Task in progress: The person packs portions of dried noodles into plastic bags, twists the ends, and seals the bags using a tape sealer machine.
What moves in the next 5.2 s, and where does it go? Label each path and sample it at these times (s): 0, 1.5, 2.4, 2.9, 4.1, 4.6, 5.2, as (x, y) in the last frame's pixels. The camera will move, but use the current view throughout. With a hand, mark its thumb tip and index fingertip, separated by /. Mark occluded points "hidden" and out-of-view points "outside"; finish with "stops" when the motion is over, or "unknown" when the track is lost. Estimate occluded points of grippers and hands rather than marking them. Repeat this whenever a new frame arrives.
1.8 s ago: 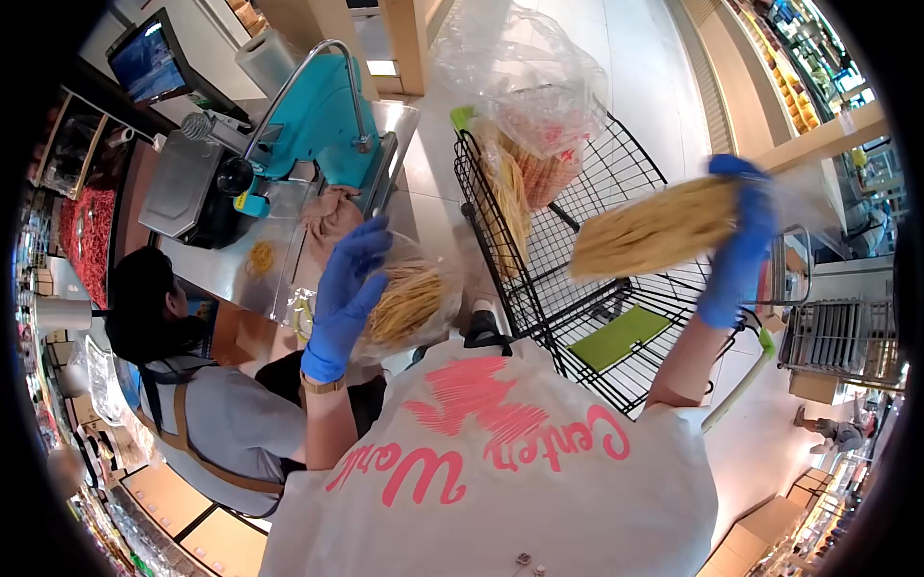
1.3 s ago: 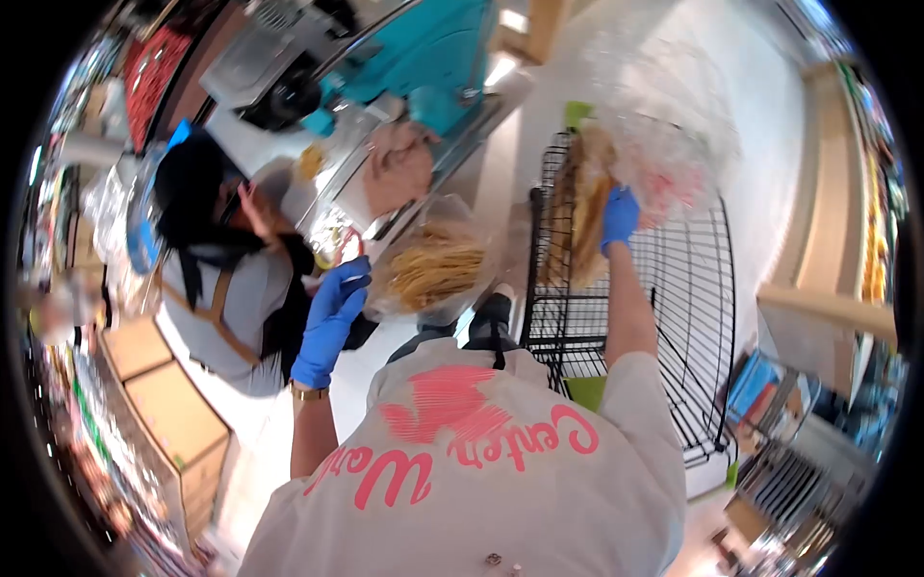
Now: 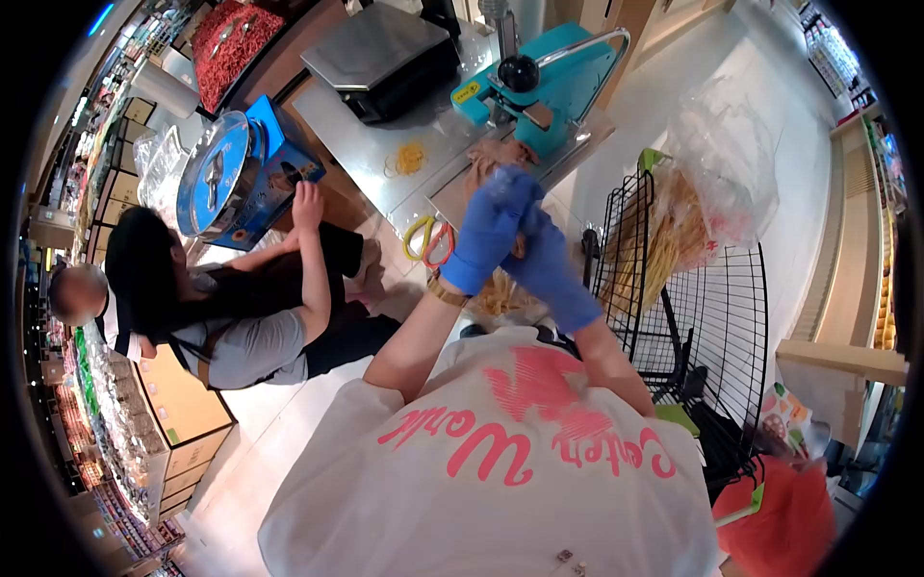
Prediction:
clear bag of dried noodles: (508, 257) (496, 165) (523, 189) (495, 185) (497, 196) (613, 221) (555, 267)
metal sealer lever with black knob: (576, 48) (576, 48) (576, 48) (565, 42) (548, 31) stops
left hand: (534, 205)/(533, 194) (480, 85)/(478, 83) (447, 88)/(463, 91) (452, 90)/(469, 92) (516, 118)/(522, 125) (557, 80)/(576, 98) (511, 184)/(528, 176)
right hand: (507, 243)/(513, 197) (481, 145)/(510, 122) (463, 162)/(496, 116) (502, 75)/(480, 77) (506, 159)/(522, 128) (586, 184)/(613, 142) (542, 207)/(530, 200)

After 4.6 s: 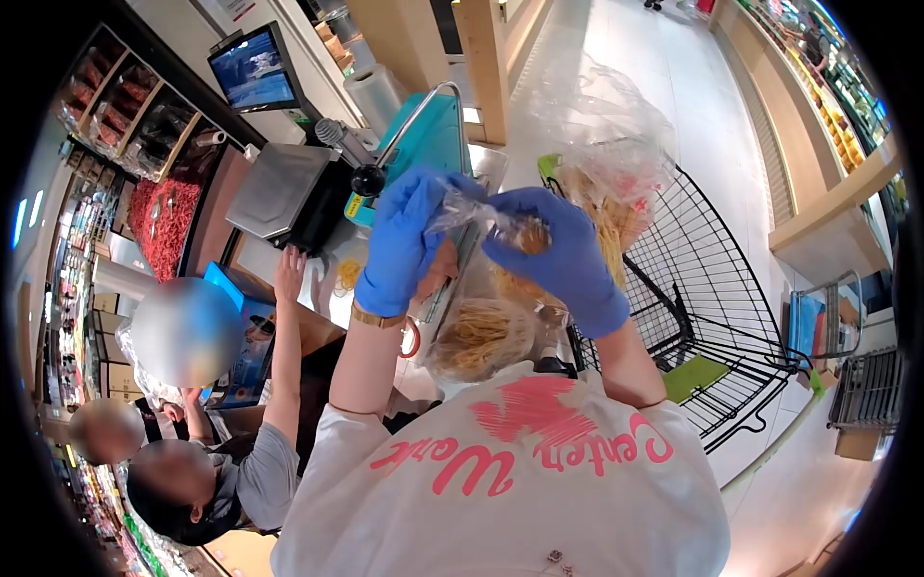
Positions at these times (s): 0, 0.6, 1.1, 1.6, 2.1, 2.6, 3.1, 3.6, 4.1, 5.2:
clear bag of dried noodles: (525, 257) (512, 309) (445, 271) (462, 255) (466, 263) (452, 269) (453, 261) (443, 276) (464, 263) (683, 241)
metal sealer lever with black knob: (407, 123) (407, 123) (407, 123) (407, 123) (407, 123) (407, 123) (422, 228) (426, 154) (423, 137) (423, 137)
left hand: (432, 182)/(454, 184) (446, 267)/(455, 255) (406, 231)/(408, 251) (380, 192)/(373, 202) (370, 199)/(377, 194) (364, 204)/(376, 197) (364, 207)/(378, 205) (369, 210)/(378, 212) (409, 199)/(420, 203) (544, 246)/(546, 230)
right hand: (493, 242)/(498, 199) (475, 273)/(466, 272) (416, 245)/(416, 225) (397, 223)/(404, 201) (417, 256)/(412, 213) (434, 233)/(421, 216) (383, 299)/(387, 306) (376, 220)/(372, 235) (478, 198)/(470, 195) (709, 202)/(701, 205)

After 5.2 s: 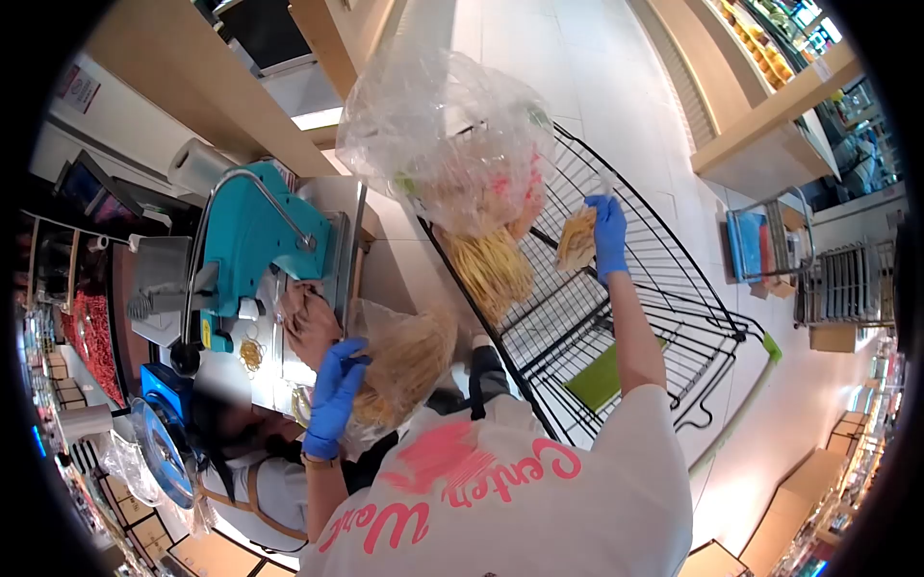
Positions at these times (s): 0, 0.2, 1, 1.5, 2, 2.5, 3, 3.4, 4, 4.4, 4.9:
clear bag of dried noodles: (577, 238) (541, 220) (558, 222) stops
clear bag of dried noodles: hidden hidden hidden (366, 418) (373, 415) (299, 458) (264, 549) (250, 555) (248, 504) (280, 527) (255, 421)
left hand: (355, 373)/(355, 348) (380, 349)/(379, 321) (322, 420)/(310, 405) (359, 418)/(354, 403) (359, 418)/(358, 413) (277, 505)/(251, 463) (228, 564)/(231, 541) outside/(189, 570) (205, 541)/(237, 505) (149, 506)/(191, 502) (99, 491)/(119, 458)
right hand: (600, 198)/(589, 201) (559, 183)/(553, 190) (519, 261)/(514, 251) (357, 413)/(355, 409) (399, 426)/(390, 403) (325, 468)/(303, 426) (321, 552)/(254, 496) (280, 535)/(236, 470) (287, 498)/(259, 425) (319, 506)/(272, 433) (386, 350)/(352, 357)

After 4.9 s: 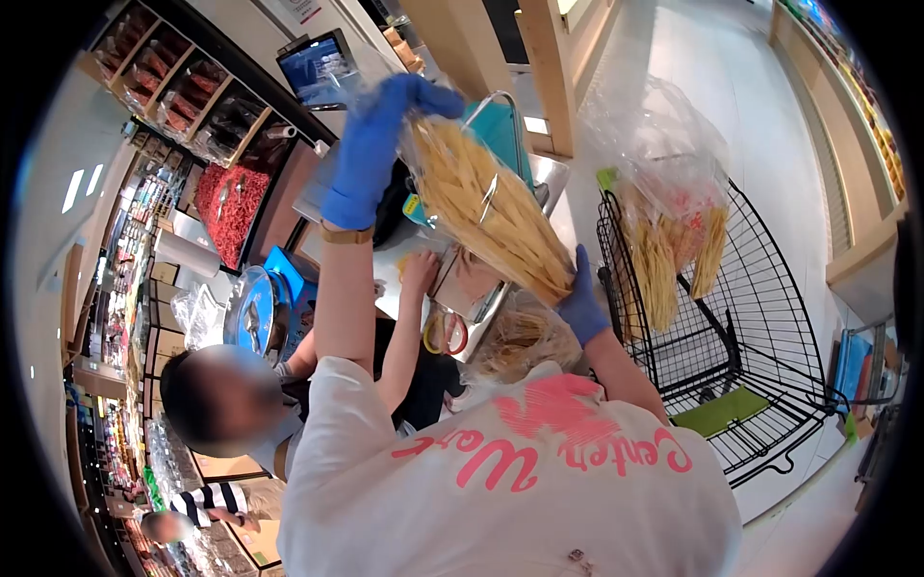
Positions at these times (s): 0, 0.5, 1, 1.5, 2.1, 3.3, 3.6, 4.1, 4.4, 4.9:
clear bag of dried noodles: (487, 205) (485, 208) (495, 210) (522, 189) (561, 197) (491, 245) (491, 245) (459, 245) (460, 242) (448, 264)
metal sealer lever with black knob: (469, 115) (469, 115) (469, 115) (469, 115) (469, 115) (469, 115) (469, 115) (449, 120) (453, 222) (454, 158)
left hand: (402, 81)/(436, 93) (377, 102)/(411, 109) (394, 95)/(432, 114) (449, 51)/(453, 78) (546, 135)/(543, 139) (423, 190)/(406, 185) (414, 190)/(416, 186) (410, 190)/(413, 191) (405, 190)/(407, 194) (408, 196)/(407, 193)
right hand: (577, 244)/(544, 244) (594, 243)/(570, 241) (600, 246)/(579, 241) (611, 283)/(608, 266) (536, 178)/(537, 149) (437, 218)/(444, 194) (447, 244)/(448, 202) (407, 160)/(399, 160) (406, 289)/(412, 291) (390, 213)/(385, 222)

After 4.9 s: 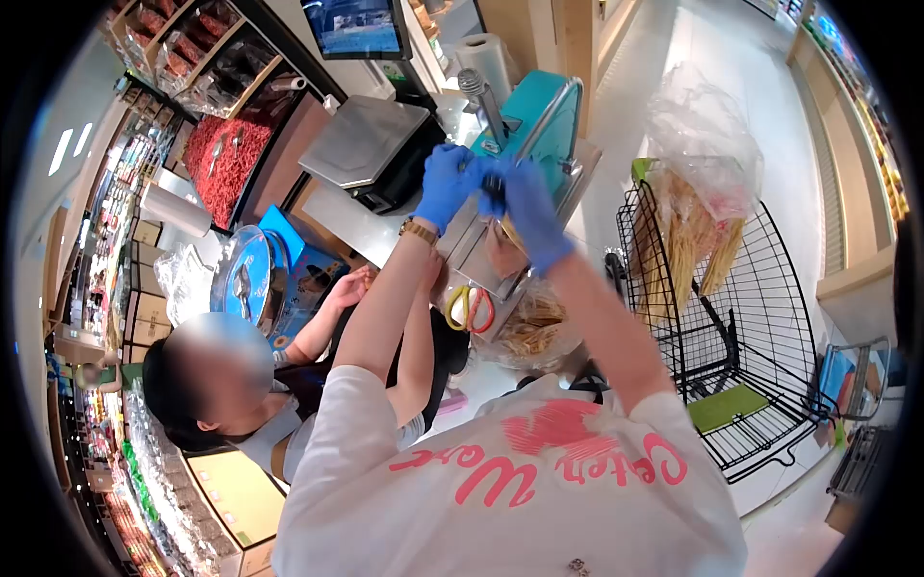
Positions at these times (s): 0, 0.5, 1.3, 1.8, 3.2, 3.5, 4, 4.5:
clear bag of dried noodles: (514, 241) (599, 240) (788, 283) (784, 294) (712, 204) (693, 214) (700, 257) (794, 233)
metal sealer lever with black knob: (540, 127) (553, 84) stops
left hand: (478, 160)/(474, 156) (604, 174)/(605, 179) (844, 193)/(843, 172) (725, 234)/(725, 211) (743, 173)/(739, 143) (710, 172)/(706, 154) (736, 171)/(735, 141) (751, 150)/(752, 123)
right hand: (486, 174)/(476, 184) (604, 216)/(607, 189) (844, 242)/(822, 222) (826, 251)/(811, 252) (721, 202)/(732, 182) (707, 206)/(715, 181) (714, 209)/(705, 195) (861, 208)/(848, 195)

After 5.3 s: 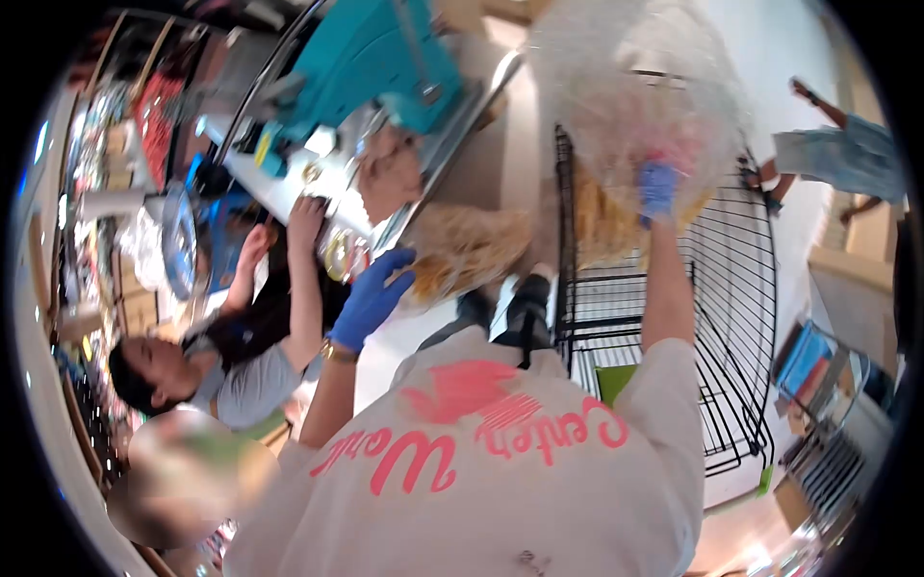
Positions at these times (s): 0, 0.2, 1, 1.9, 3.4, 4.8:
clear bag of dried noodles: hidden hidden (423, 266) (303, 358) (280, 388) (340, 461)
left hand: (410, 275)/(411, 257) (390, 297)/(390, 282) (419, 281)/(413, 275) (288, 364)/(256, 306) (227, 346)/(226, 339) (237, 406)/(227, 384)
right hand: (655, 162)/(659, 155) (643, 178)/(653, 159) (494, 284)/(494, 260) (298, 348)/(286, 312) (265, 355)/(245, 316) (263, 424)/(269, 413)

